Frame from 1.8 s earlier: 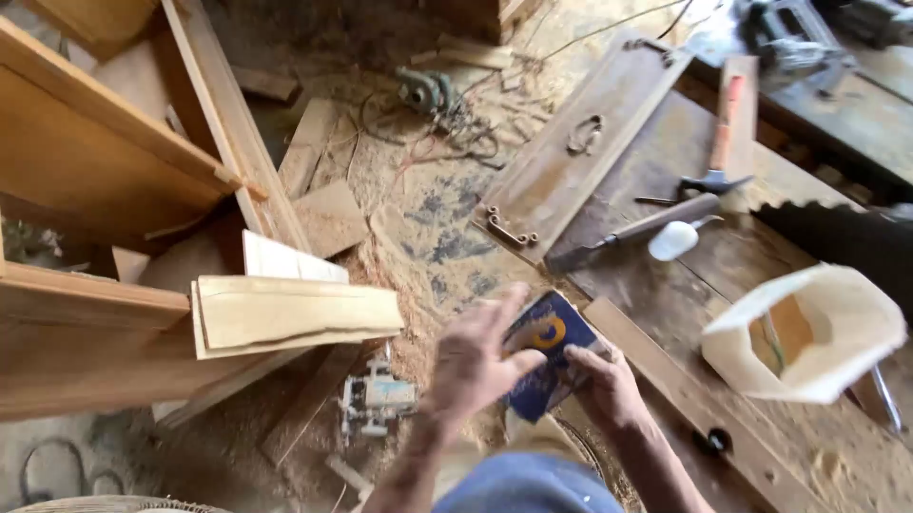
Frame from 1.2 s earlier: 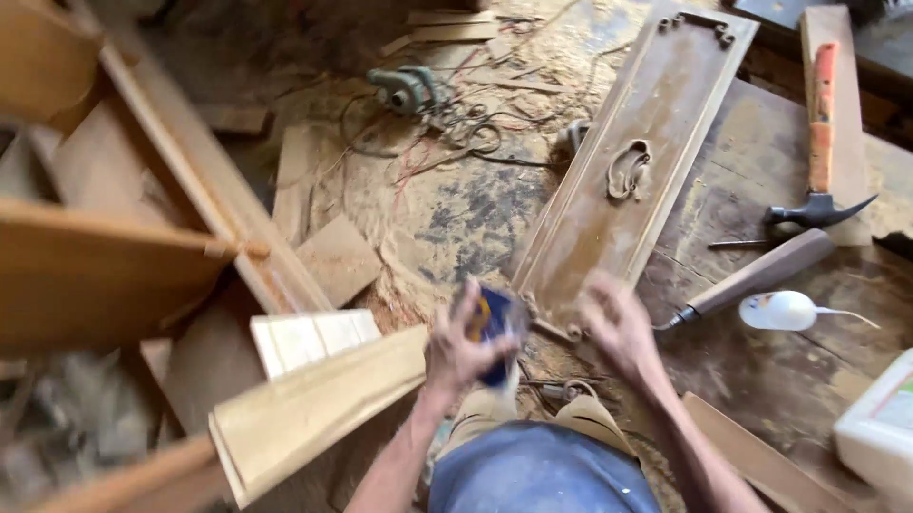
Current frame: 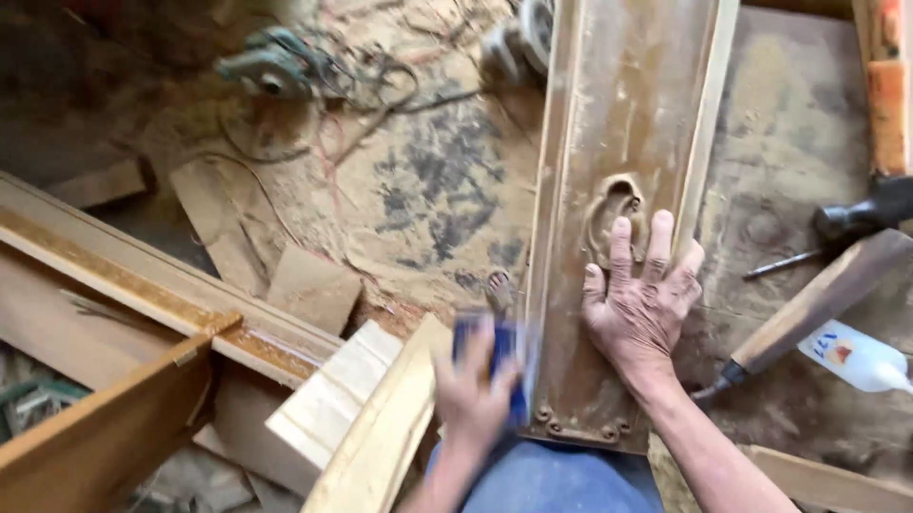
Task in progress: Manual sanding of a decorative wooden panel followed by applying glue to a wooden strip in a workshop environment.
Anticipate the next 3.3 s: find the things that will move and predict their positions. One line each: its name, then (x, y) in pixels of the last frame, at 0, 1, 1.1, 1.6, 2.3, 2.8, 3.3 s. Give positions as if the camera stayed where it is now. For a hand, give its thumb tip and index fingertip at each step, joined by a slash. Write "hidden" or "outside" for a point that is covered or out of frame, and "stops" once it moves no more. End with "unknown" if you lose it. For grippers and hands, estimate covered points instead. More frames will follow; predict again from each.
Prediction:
blue sanding pad with yellow lettering: (489, 368) (511, 138) outside outside outside (531, 119) (528, 275)
left hand: (514, 362)/(485, 323) (524, 121)/(512, 86) outside outside outside (518, 83)/(517, 43) (530, 258)/(520, 212)
right hand: (591, 264)/(624, 222) (595, 269)/(621, 226) (599, 271)/(624, 228) (597, 272)/(623, 230) (606, 269)/(626, 232) (572, 260)/(613, 213) (576, 239)/(623, 209)

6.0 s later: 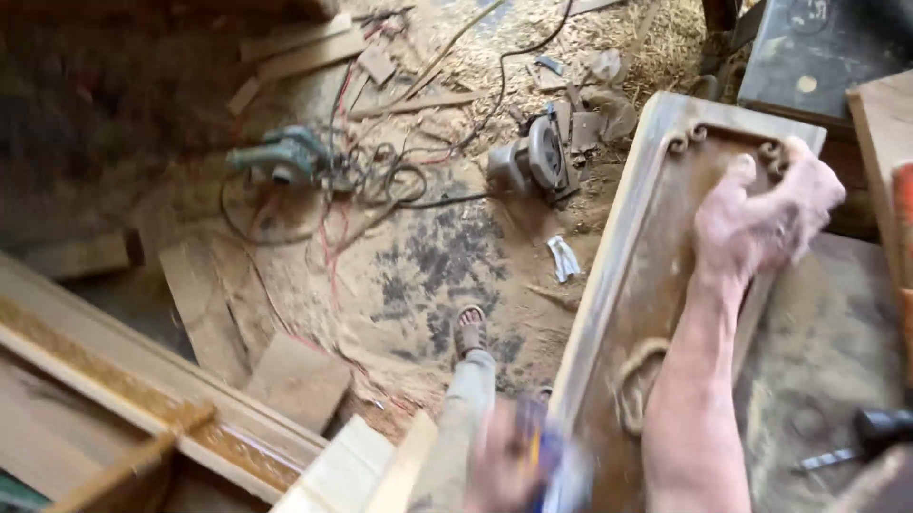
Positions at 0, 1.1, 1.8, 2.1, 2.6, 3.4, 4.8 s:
carved wooden panel: (649, 385) (650, 393) (607, 397) (601, 373) (587, 388) (633, 389) (656, 382)
blue sanding pad with yellow lettering: (549, 459) outside (398, 318) (410, 165) (470, 185) (612, 187) (524, 122)
left hand: (511, 400)/(505, 369) (540, 485)/(532, 475) (406, 287)/(408, 249) (453, 151)/(422, 88) (510, 162)/(526, 140) (631, 183)/(646, 134) (564, 156)/(577, 92)
right hand: (740, 173)/(786, 145) (611, 492)/(635, 451) (636, 503)/(660, 469) (594, 194)/(658, 161) (567, 230)/(606, 225) (610, 239)/(620, 255) (625, 216)/(633, 244)

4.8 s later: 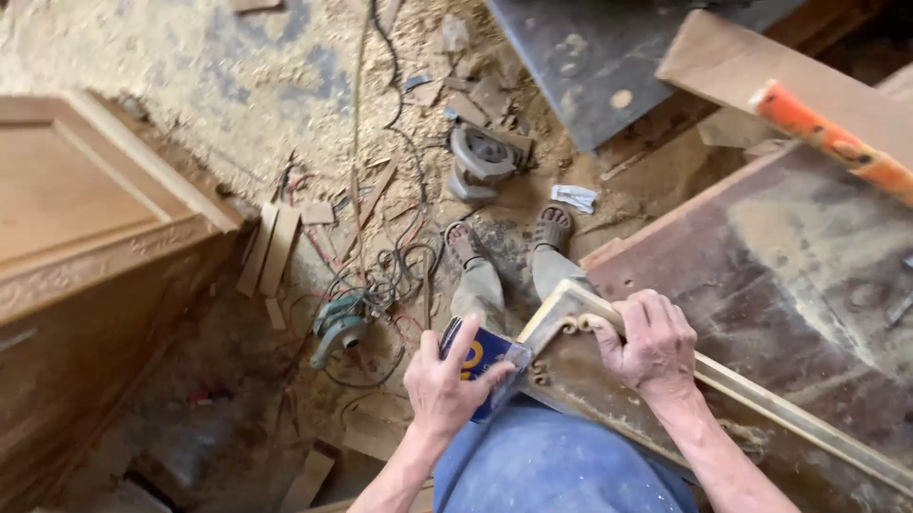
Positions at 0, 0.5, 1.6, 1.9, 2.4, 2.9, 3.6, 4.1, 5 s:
carved wooden panel: (720, 435) (734, 430) (743, 429) (742, 433) (761, 441) (759, 436) (728, 442) (745, 463) (750, 495)
blue sanding pad with yellow lettering: (482, 365) (553, 281) (514, 301) (529, 298) (590, 261) (576, 289) (574, 320) (551, 329) (554, 395)
left hand: (524, 349)/(490, 300) (548, 311)/(524, 267) (547, 326)/(531, 295) (568, 312)/(560, 270) (620, 291)/(633, 246) (589, 299)/(586, 248) (582, 303)/(586, 261) (563, 297)/(577, 261) (577, 399)/(560, 324)
right hand: (598, 318)/(620, 311) (602, 314)/(625, 306) (613, 271)/(626, 302) (650, 272)/(639, 283) (679, 277)/(677, 274) (660, 269)/(654, 271) (654, 270)/(651, 275) (641, 267)/(636, 273) outside

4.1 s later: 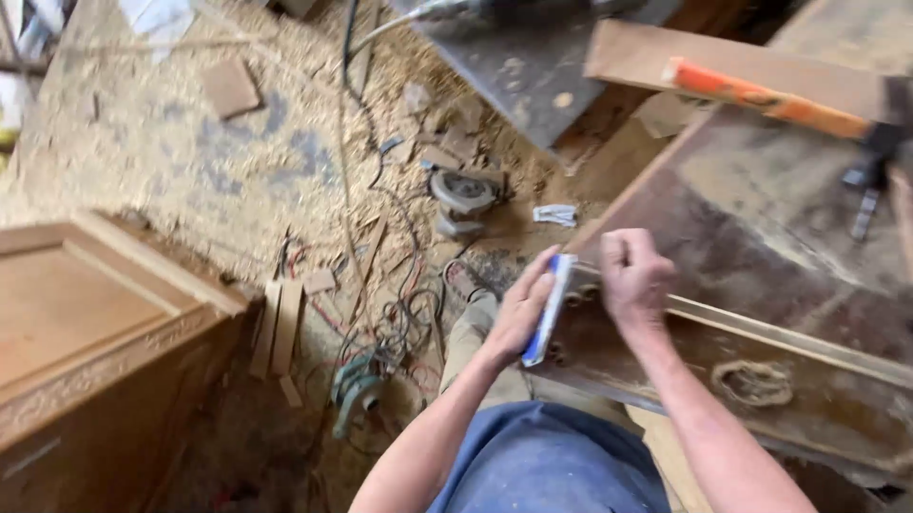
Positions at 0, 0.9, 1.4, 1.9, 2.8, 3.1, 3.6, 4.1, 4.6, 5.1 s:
carved wooden panel: (752, 383) (759, 411) (584, 407) (668, 356) (706, 330) (717, 347) (712, 342) (718, 339) (723, 340) (715, 323)
blue sanding pad with yellow lettering: (548, 309) (568, 374) (624, 446) (665, 499) (753, 495) (621, 309) (606, 272) (542, 196) (547, 187) (755, 505)
left hand: (550, 276)/(556, 245) (586, 366)/(556, 305) unknown
right hand: (614, 239)/(612, 247) (898, 461)/(885, 467) (739, 310)/(739, 298) (681, 304)/(708, 260) (683, 267)/(685, 214) (681, 274)/(684, 223) (682, 277)/(685, 225) (686, 275)/(689, 222) (685, 269)/(688, 217) (684, 253)/(693, 206)

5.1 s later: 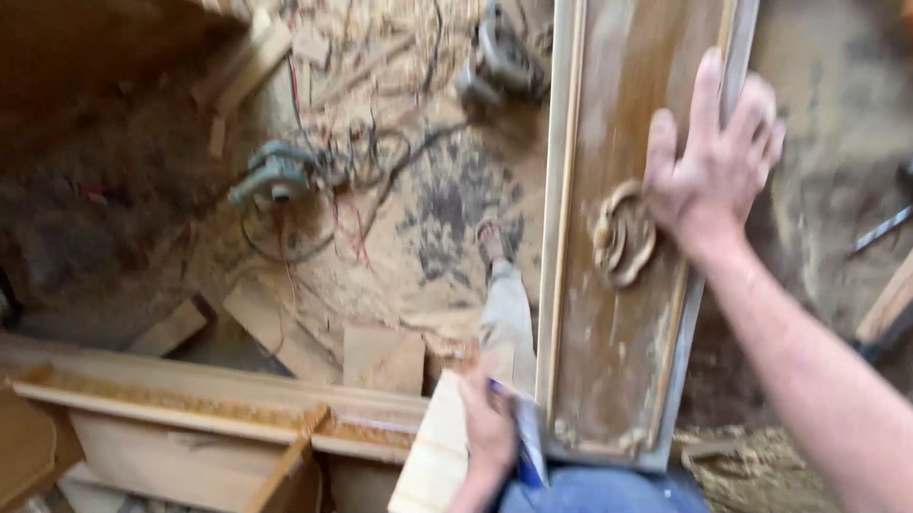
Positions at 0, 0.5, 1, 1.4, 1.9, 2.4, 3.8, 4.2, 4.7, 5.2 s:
carved wooden panel: (626, 232) (629, 233) (620, 238) (623, 238) (621, 245) (623, 248) (623, 249) (630, 240) (633, 259) (621, 244)
blue sanding pad with yellow lettering: (521, 435) (499, 443) (509, 309) (515, 272) (511, 136) (509, 128) outside outside outside (505, 135)
left hand: (498, 393)/(487, 353) (548, 433)/(481, 377) (549, 293)/(511, 259) (549, 254)/(504, 227) (558, 99)/(504, 72) (556, 66)/(511, 62) outside outside outside (545, 80)/(509, 67)
right hand: (658, 124)/(712, 64) (664, 119)/(719, 63) (652, 125)/(710, 65) (655, 120)/(709, 65) (653, 129)/(710, 63) (648, 141)/(701, 73) (638, 146)/(691, 81) (645, 138)/(696, 76) (645, 149)/(697, 88) (643, 133)/(694, 74)

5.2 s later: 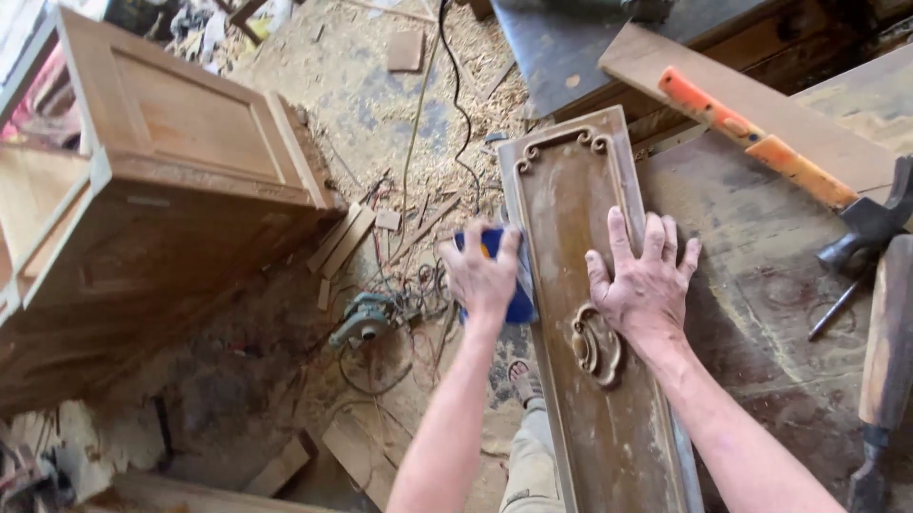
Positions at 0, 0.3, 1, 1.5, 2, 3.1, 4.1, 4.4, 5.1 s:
carved wooden panel: (599, 345) (607, 353) (611, 341) (636, 431) (612, 382) (601, 333) (585, 306) (588, 316) (598, 342)
blue sanding pad with yellow lettering: (496, 275) outside (565, 492) (427, 366) (426, 247) (463, 255) (484, 204) (480, 206) (512, 181)
left hand: (515, 235)/(490, 231) (568, 492)/(540, 481) (576, 457)/(571, 439) (447, 341)/(443, 317) (479, 242)/(457, 215) (504, 228)/(519, 210) (490, 229)/(468, 166) (489, 242)/(475, 187) (511, 201)/(499, 167)
right hand: (592, 259)/(616, 215) (602, 259)/(624, 214) (637, 254)/(630, 220) (624, 330)/(607, 298) (554, 268)/(579, 251) (545, 262)/(573, 248) (503, 230)/(540, 206) (522, 229)/(543, 216) (565, 234)/(556, 239)

